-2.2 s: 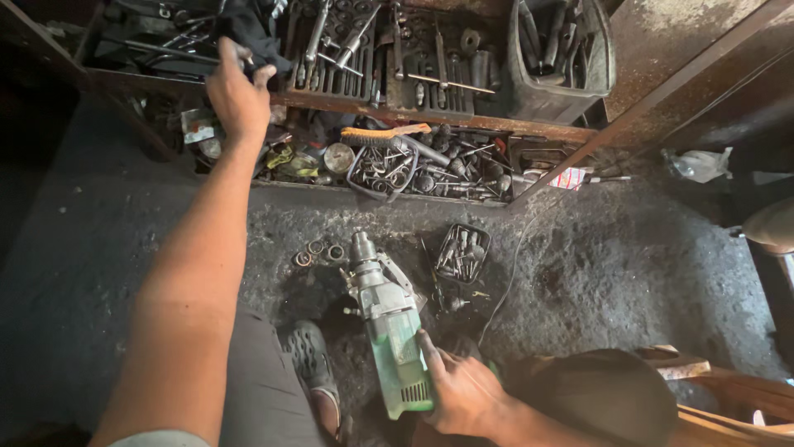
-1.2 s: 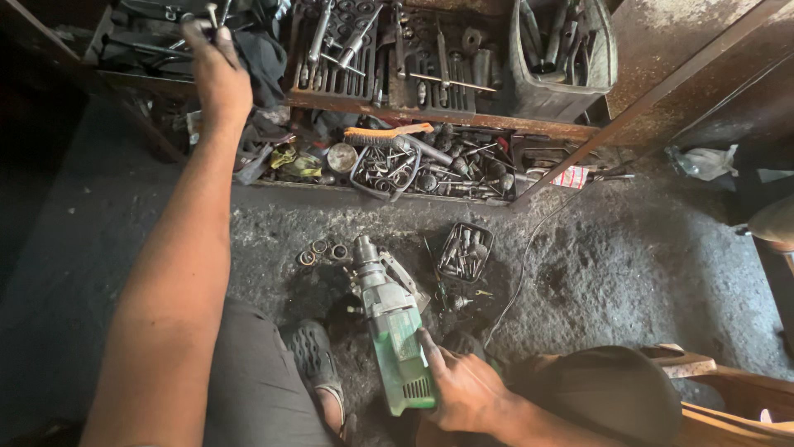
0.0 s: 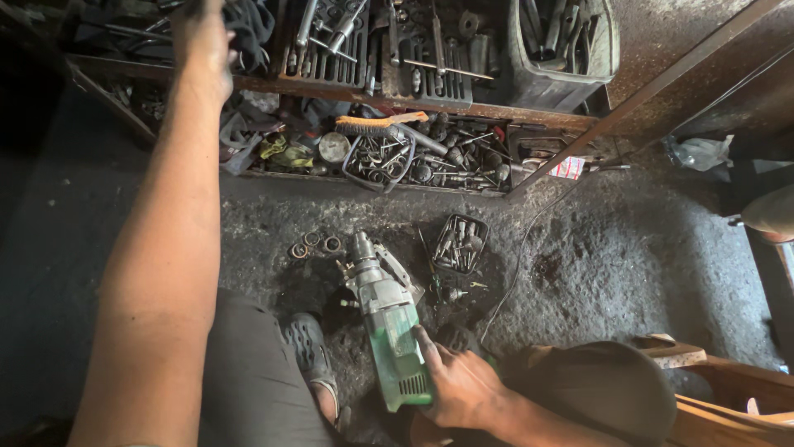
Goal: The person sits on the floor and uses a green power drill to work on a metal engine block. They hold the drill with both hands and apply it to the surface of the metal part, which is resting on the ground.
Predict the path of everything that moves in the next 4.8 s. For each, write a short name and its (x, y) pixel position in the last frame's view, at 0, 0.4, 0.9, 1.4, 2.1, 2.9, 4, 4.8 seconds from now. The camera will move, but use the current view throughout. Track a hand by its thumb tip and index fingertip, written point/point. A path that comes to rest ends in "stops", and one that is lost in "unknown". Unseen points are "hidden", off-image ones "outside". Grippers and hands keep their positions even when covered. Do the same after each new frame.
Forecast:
green power drill: (390, 327) (389, 320) (388, 321) (387, 321) (400, 321) (390, 328) (371, 389) (386, 431)
metal engine valve: (231, 45) (248, 84) (267, 129) (273, 192) (310, 203) (285, 229) (312, 280) (382, 298)
dark cloth rag: (246, 55) (237, 56) (225, 57) (225, 57) (225, 57) (225, 57) hidden hidden
right hand: (421, 405)/(425, 319) (429, 394)/(426, 318) (435, 396)/(428, 332) (449, 378)/(432, 328) (457, 391)/(443, 322) (447, 372)/(431, 320) outside/(415, 370) (439, 352)/(430, 346)

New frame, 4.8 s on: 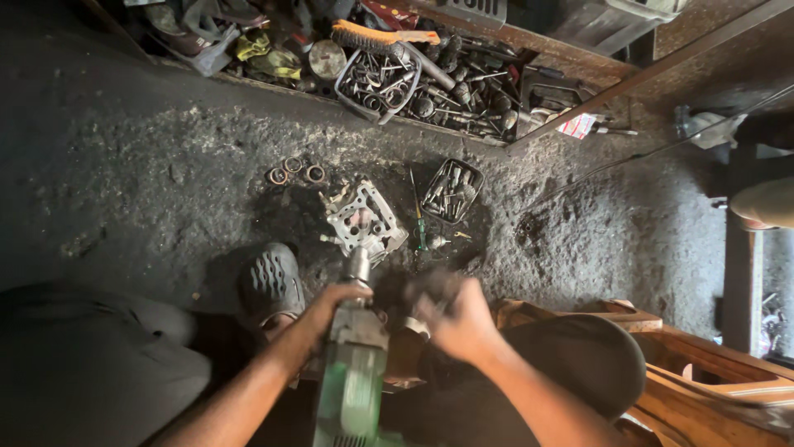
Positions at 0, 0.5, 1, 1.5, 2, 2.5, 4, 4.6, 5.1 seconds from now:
green power drill: (354, 366) (368, 353) (373, 359) (366, 354) stops
metal engine valve: (362, 238) (391, 210) (397, 217) (386, 216) (381, 215) (379, 215) (381, 220) (385, 215) (386, 214)
small gray abrasive piece: hidden hidden (416, 190) (380, 206) (370, 205) (367, 207) (395, 192) (377, 208) (377, 208)
left hand: (370, 286)/(378, 290) (392, 301)/(401, 300) (385, 323)/(398, 317) (376, 318)/(385, 305) (369, 322)/(381, 311) (367, 323)/(378, 312) (373, 324)/(383, 314) (385, 308)/(388, 305) (383, 308)/(388, 304)
right hand: (415, 299)/(406, 293) (373, 241)/(373, 214) (398, 192)/(394, 171) (379, 222)/(378, 207) (356, 222)/(360, 212) (353, 223)/(348, 205) (398, 200)/(391, 189) (359, 218)/(368, 219) (357, 220)/(367, 218)

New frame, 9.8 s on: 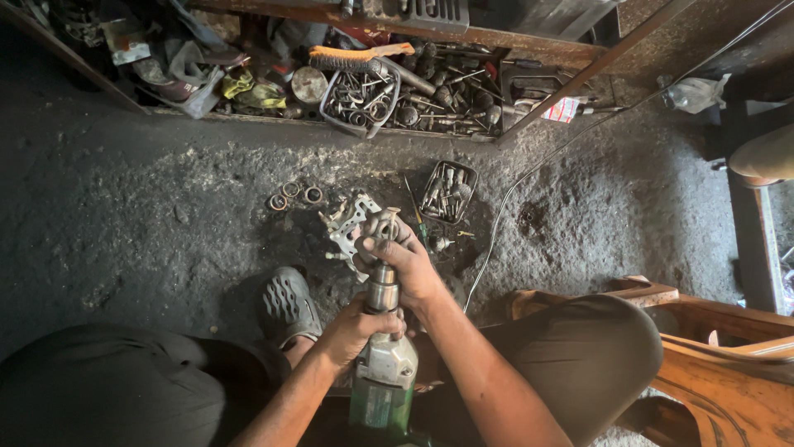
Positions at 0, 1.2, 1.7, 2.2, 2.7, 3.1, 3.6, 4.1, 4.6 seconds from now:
right hand: (369, 246)/(374, 235) (375, 251)/(377, 238) (376, 255)/(382, 242) (376, 256)/(383, 241) (376, 249)/(379, 238) (379, 239)/(372, 228) (389, 243)/(373, 229) (382, 239)/(376, 228) (383, 240)/(376, 228)

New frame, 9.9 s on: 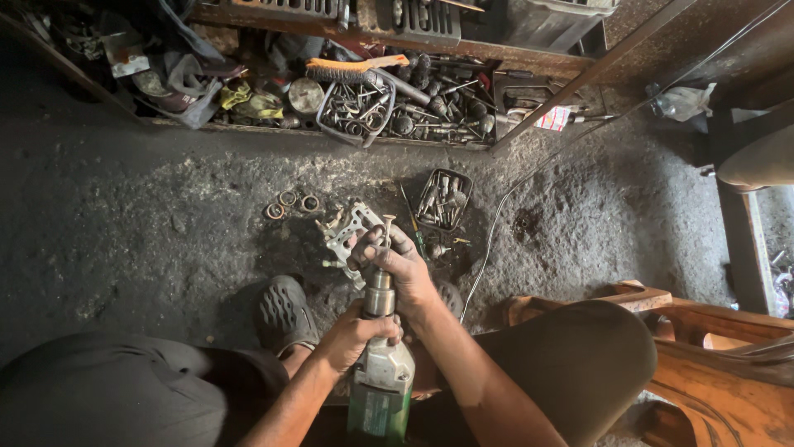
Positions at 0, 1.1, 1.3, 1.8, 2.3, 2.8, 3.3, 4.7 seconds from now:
right hand: (371, 253)/(373, 240) (364, 239)/(361, 226) (360, 247)/(356, 226) (374, 249)/(362, 240) (377, 246)/(363, 237) stops

